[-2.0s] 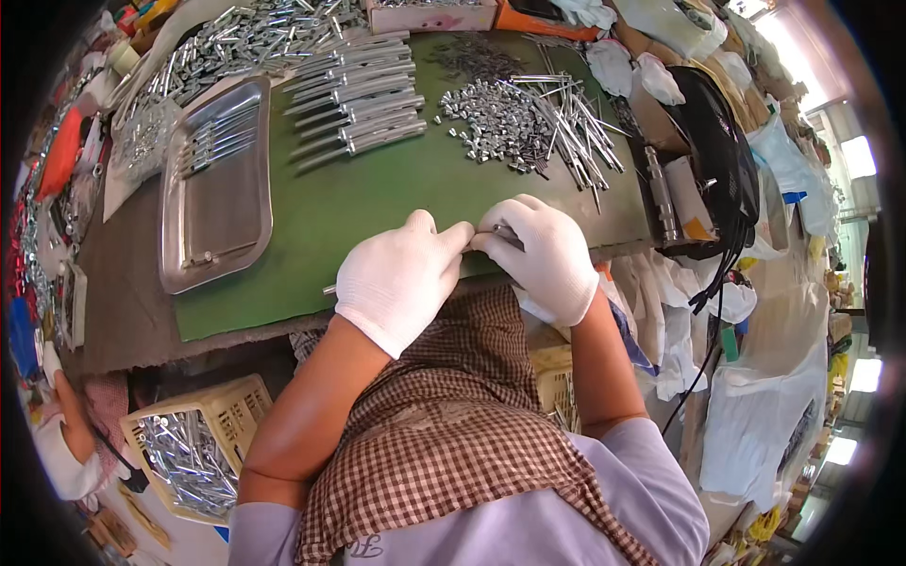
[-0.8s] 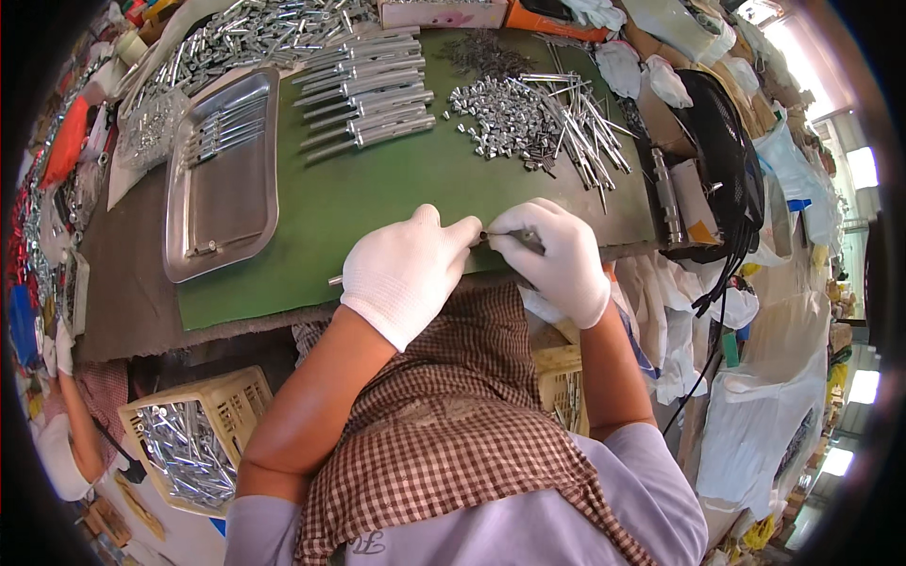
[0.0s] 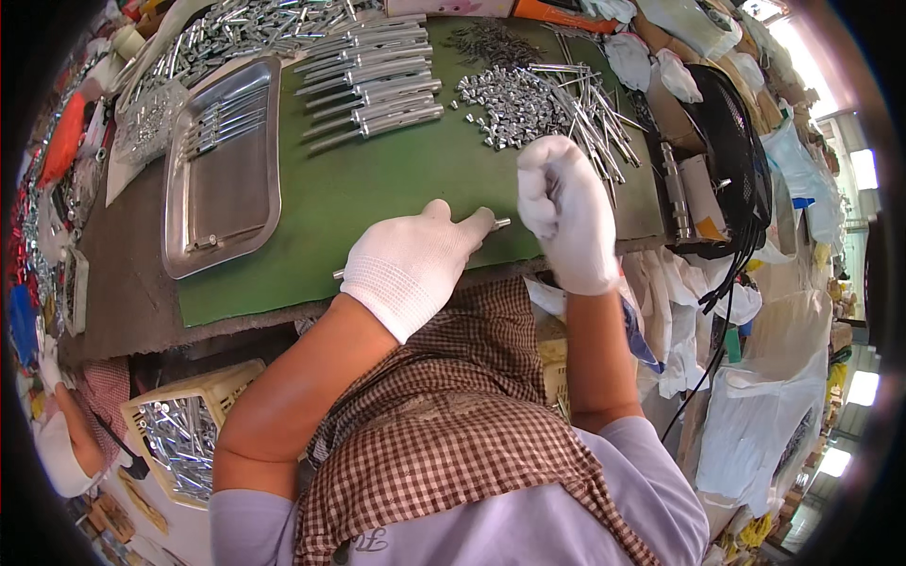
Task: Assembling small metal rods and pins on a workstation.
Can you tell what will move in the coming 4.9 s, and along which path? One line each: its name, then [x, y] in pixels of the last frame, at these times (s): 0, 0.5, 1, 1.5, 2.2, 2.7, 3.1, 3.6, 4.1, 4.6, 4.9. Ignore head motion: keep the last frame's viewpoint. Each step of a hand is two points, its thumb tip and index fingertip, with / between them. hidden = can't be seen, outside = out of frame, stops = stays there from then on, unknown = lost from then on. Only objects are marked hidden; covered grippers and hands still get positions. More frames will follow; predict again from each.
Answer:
steel tube with rod: [422, 249] [442, 238] [537, 285] hidden hidden hidden hidden hidden hidden hidden hidden
steel tube with rod: [375, 127] [375, 127] [375, 127] [376, 142] [425, 242] [420, 246] [419, 249] [417, 247] [417, 249] [423, 254] [426, 253]
short metal pin tool: [551, 191] [558, 193] hidden hidden [532, 200] [543, 219] [543, 218] [563, 165] [528, 168] [568, 165] [564, 176]
left hand: [469, 247]/[480, 224] [475, 237]/[464, 228] [510, 239]/[513, 183] [400, 142]/[393, 126] [469, 260]/[479, 213] [457, 263]/[464, 210] [448, 251]/[471, 212] [451, 243]/[466, 227] [453, 241]/[465, 227] [459, 248]/[467, 233] [462, 248]/[470, 233]
right hand: [553, 155]/[523, 167] [577, 156]/[548, 209] [590, 265]/[597, 248] [593, 292]/[577, 278] [510, 215]/[496, 221] [519, 222]/[508, 234] [517, 228]/[515, 232] [542, 163]/[539, 155] [515, 166]/[507, 155] [546, 167]/[554, 164] [542, 179]/[554, 177]

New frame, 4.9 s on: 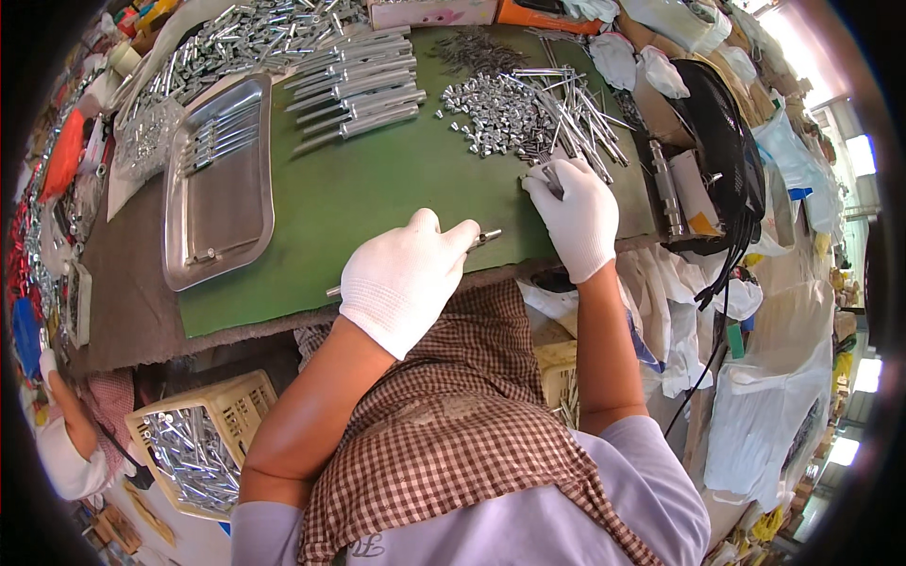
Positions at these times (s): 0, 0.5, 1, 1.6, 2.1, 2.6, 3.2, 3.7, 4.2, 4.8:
steel tube with rod: [415, 262] [409, 262] [410, 260] [411, 260] [416, 255] [527, 270] hidden hidden hidden hidden
steel tube with rod: [355, 129] [355, 129] [355, 129] [355, 129] [355, 129] [355, 129] [352, 156] [397, 250] [403, 253] [408, 255]
short metal pin tool: [552, 180] [528, 233] [512, 230] [543, 192] [535, 215] hidden hidden [495, 222] [523, 222] [531, 153]
left hand: [452, 255]/[459, 240] [454, 254]/[459, 240] [457, 259]/[467, 237] [450, 257]/[466, 232] [459, 259]/[451, 246] [520, 273]/[528, 210] [374, 160]/[368, 142] [439, 266]/[443, 219] [433, 249]/[457, 225] [448, 248]/[458, 234]
right hand: [531, 183]/[543, 181] [505, 236]/[503, 225] [495, 241]/[509, 231] [569, 158]/[534, 211] [543, 176]/[516, 238] [560, 256]/[562, 241] [575, 293]/[555, 276] [482, 225]/[464, 243] [499, 233]/[493, 229] [525, 158]/[523, 149]

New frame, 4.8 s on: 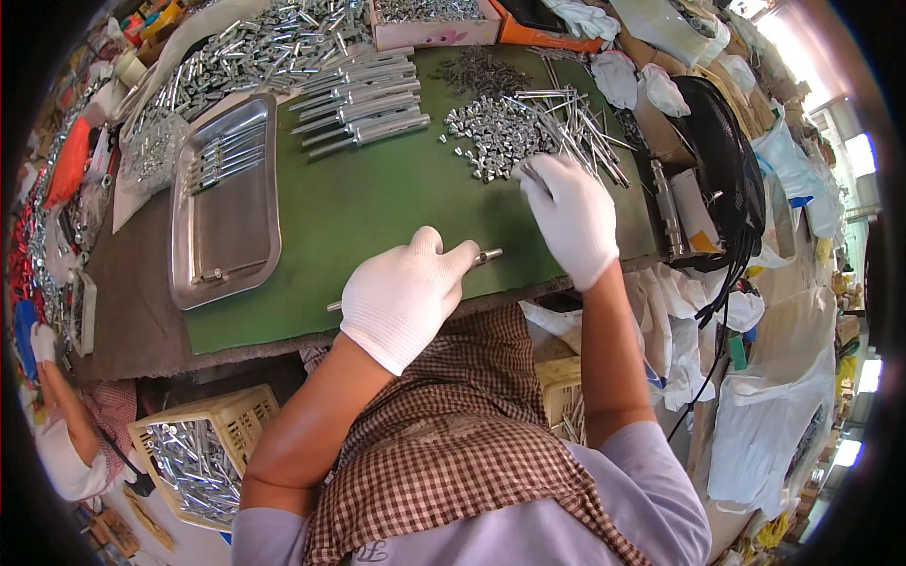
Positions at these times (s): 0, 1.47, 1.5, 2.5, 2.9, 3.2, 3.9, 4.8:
steel tube with rod: [415, 280] [416, 278] [418, 279] [412, 274] [416, 280] [422, 273] [628, 376] hidden
steel tube with rod: [368, 136] [368, 136] [368, 136] [368, 136] [368, 136] [368, 136] [370, 137] [409, 256]
short metal pin tool: [535, 177] [523, 182] [529, 191] [510, 246] [549, 210] [536, 231] hidden [529, 230]
left hand: [453, 272]/[463, 258] [451, 271]/[463, 257] [451, 271]/[463, 257] [458, 272]/[467, 249] [461, 274]/[472, 250] [466, 272]/[464, 249] [426, 161]/[419, 123] [459, 268]/[448, 244]
right hand: [530, 181]/[527, 172] [522, 192]/[526, 179] [525, 197]/[526, 185] [495, 257]/[500, 239] [567, 178]/[545, 228] [544, 199]/[525, 251] [642, 331]/[639, 345] [510, 234]/[481, 234]

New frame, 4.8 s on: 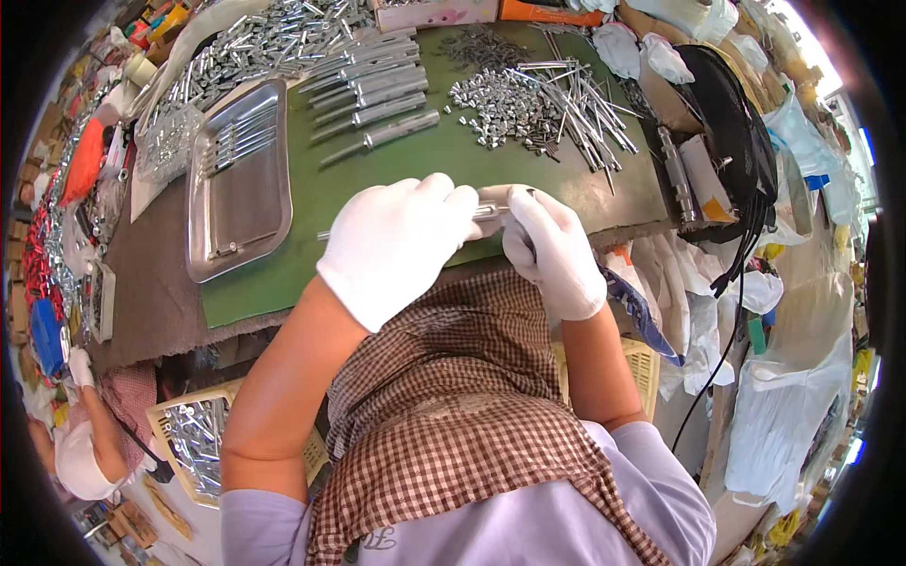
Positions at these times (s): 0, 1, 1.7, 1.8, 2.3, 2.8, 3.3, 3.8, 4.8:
steel tube with rod: [413, 222] [424, 249] [423, 251] [423, 251] [427, 253] [423, 254] [421, 246] [421, 249] [646, 399]
steel tube with rod: [379, 139] [379, 139] [379, 139] [379, 139] [379, 139] [379, 139] [379, 139] [379, 139] [394, 166]
short metal pin tool: [531, 194] [504, 84] [518, 221] [517, 220] [520, 126] [513, 232] [514, 218] [543, 178] hidden
left hand: [464, 234]/[452, 211] [460, 241]/[468, 228] [459, 242]/[469, 227] [459, 242]/[469, 227] [460, 243]/[468, 228] [458, 245]/[471, 226] [462, 245]/[475, 224] [464, 249]/[480, 222] [431, 167]/[417, 143]
right hand: [512, 197]/[485, 201] [499, 87]/[500, 79] [499, 227]/[502, 214] [498, 230]/[501, 215] [504, 135]/[525, 130] [507, 232]/[500, 220] [503, 229]/[509, 211] [562, 145]/[536, 200] [672, 331]/[668, 340]

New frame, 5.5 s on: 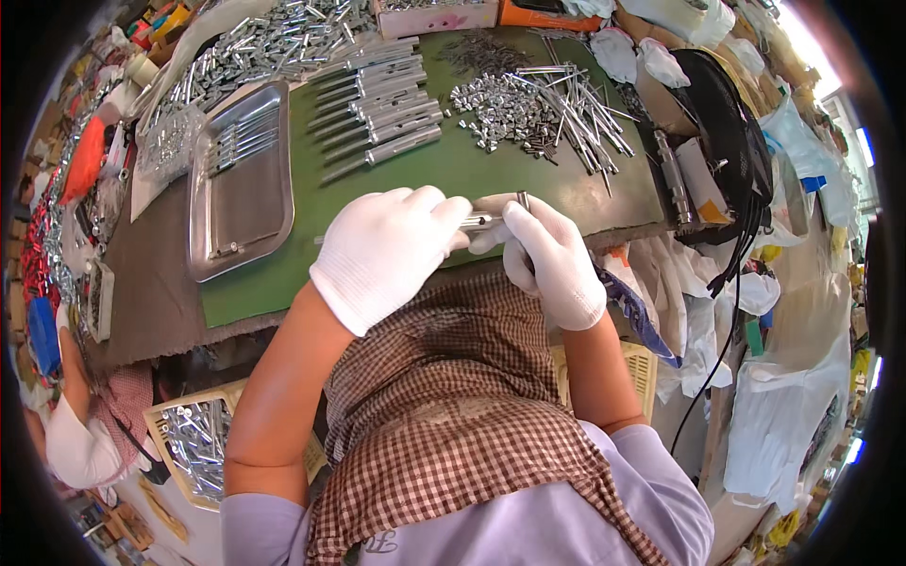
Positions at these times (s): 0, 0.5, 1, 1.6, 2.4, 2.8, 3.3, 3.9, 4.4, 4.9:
steel tube with rod: [411, 232] [417, 237] [418, 248] [419, 247] [420, 247] [415, 249] [412, 246] [413, 244] [437, 228] [535, 270]
short metal pin tool: [524, 202] [528, 198] [475, 87] [508, 221] [513, 180] [499, 201] [482, 229] [510, 195] hidden hidden
left hand: [454, 241]/[454, 212] [451, 235]/[469, 213] [451, 240]/[464, 226] [457, 241]/[464, 226] [458, 238]/[468, 224] [458, 243]/[466, 220] [452, 251]/[463, 229] [448, 250]/[460, 234] [471, 232]/[464, 214] [491, 230]/[485, 171]
right hand: [513, 205]/[482, 209] [514, 203]/[509, 220] [475, 99]/[490, 97] [492, 226]/[497, 213] [513, 184]/[519, 178] [489, 232]/[493, 223] [475, 237]/[487, 224] [516, 167]/[499, 206] [541, 170]/[517, 205] [589, 245]/[583, 244]

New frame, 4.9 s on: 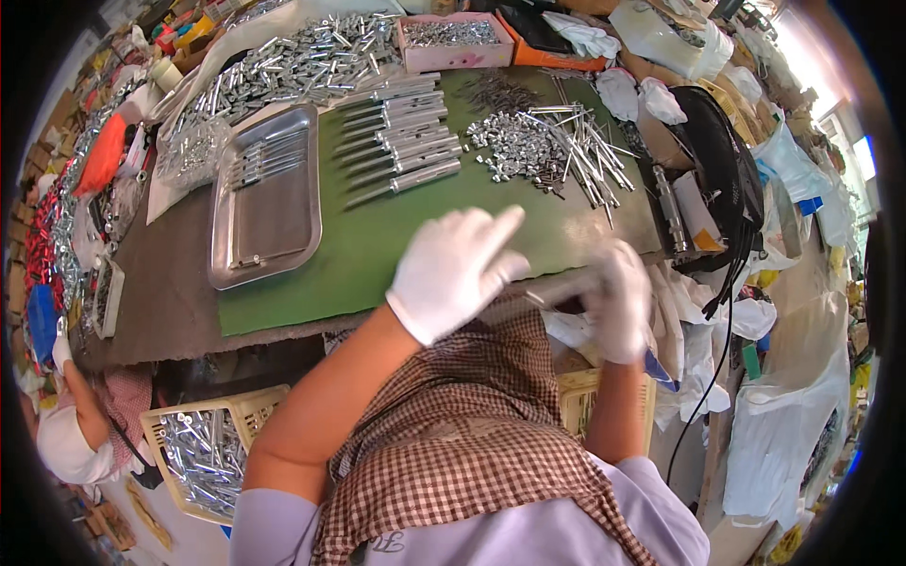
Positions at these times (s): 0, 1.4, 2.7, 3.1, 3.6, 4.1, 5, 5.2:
steel tube with rod: [403, 183] [432, 264] [438, 275] [440, 272] [441, 271] [440, 274] [432, 269] [452, 261]
short metal pin tool: hidden [539, 236] [513, 255] [553, 157] [538, 226] [522, 249] [535, 215] [548, 215]
left hand: [507, 258]/[503, 203] [461, 263]/[482, 242] [477, 265]/[480, 252] [475, 264]/[479, 253] [478, 263]/[481, 251] [479, 264]/[483, 250] [477, 266]/[476, 250] [487, 260]/[475, 246]
right hand: [595, 274]/[589, 273] [522, 244]/[516, 246] [513, 254]/[511, 245] [539, 166]/[549, 165] [520, 230]/[524, 222] [509, 254]/[514, 244] [545, 184]/[525, 231] [556, 181]/[538, 229]

